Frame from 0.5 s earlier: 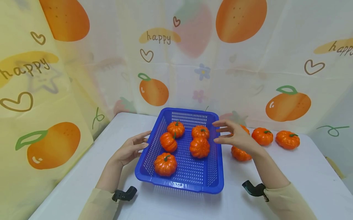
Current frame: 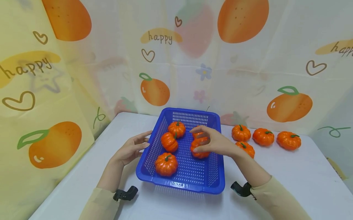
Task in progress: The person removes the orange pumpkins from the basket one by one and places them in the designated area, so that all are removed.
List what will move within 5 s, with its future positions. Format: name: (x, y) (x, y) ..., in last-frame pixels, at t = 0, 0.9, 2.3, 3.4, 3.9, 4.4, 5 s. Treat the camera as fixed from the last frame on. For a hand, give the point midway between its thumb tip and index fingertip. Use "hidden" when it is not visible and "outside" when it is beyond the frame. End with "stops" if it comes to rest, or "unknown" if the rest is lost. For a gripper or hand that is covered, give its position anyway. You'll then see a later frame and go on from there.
small orange pumpkin: (166, 164) (166, 164) (171, 165) (224, 130) (244, 133) (266, 139) (276, 148)
right hand: (188, 140) (163, 161) (168, 164) (220, 129) (242, 132) (262, 138) (272, 146)

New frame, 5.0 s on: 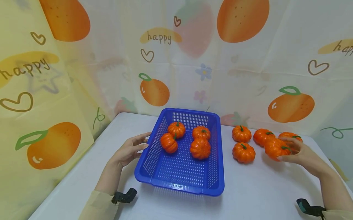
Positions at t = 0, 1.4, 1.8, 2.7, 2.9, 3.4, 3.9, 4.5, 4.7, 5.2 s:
small orange pumpkin: (277, 149) (269, 155) stops
right hand: (273, 147) (268, 151) (269, 149) (256, 129) (240, 129) (201, 132) (186, 143) (185, 148) (185, 149) (186, 152)

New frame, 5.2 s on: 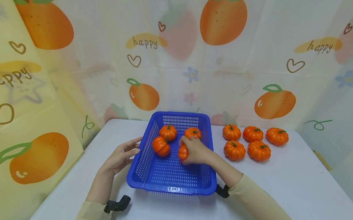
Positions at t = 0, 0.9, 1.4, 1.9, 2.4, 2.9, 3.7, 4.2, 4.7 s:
small orange pumpkin: (187, 153) (189, 137) (201, 125) (220, 120) (246, 121) (272, 124) (288, 147) (287, 154) (285, 154)
right hand: (178, 154) (186, 137) (199, 125) (218, 120) (243, 121) (271, 121) (285, 142) (284, 146) (284, 149)

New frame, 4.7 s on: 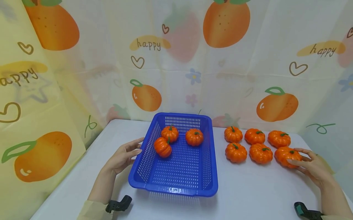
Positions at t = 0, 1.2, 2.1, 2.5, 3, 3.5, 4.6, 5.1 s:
small orange pumpkin: (163, 147) (163, 147) (163, 147) (163, 147) (163, 147) (163, 147) (166, 155) (167, 148)

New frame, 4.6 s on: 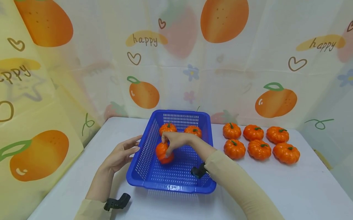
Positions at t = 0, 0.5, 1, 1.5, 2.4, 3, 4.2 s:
small orange pumpkin: (164, 153) (165, 145) (162, 135) (163, 118) (201, 105) (227, 118) (240, 164)
right hand: (161, 149) (160, 143) (154, 131) (159, 114) (197, 102) (222, 116) (237, 163)

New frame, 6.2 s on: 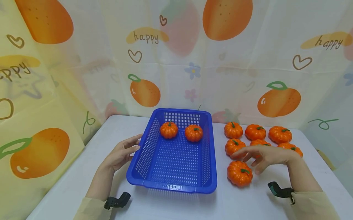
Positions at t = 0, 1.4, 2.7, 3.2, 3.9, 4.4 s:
small orange pumpkin: (169, 130) (169, 130) (169, 130) (168, 130) (166, 135) (164, 143)
right hand: (240, 163) (192, 108) (165, 114) (163, 122) (163, 134) (163, 143)

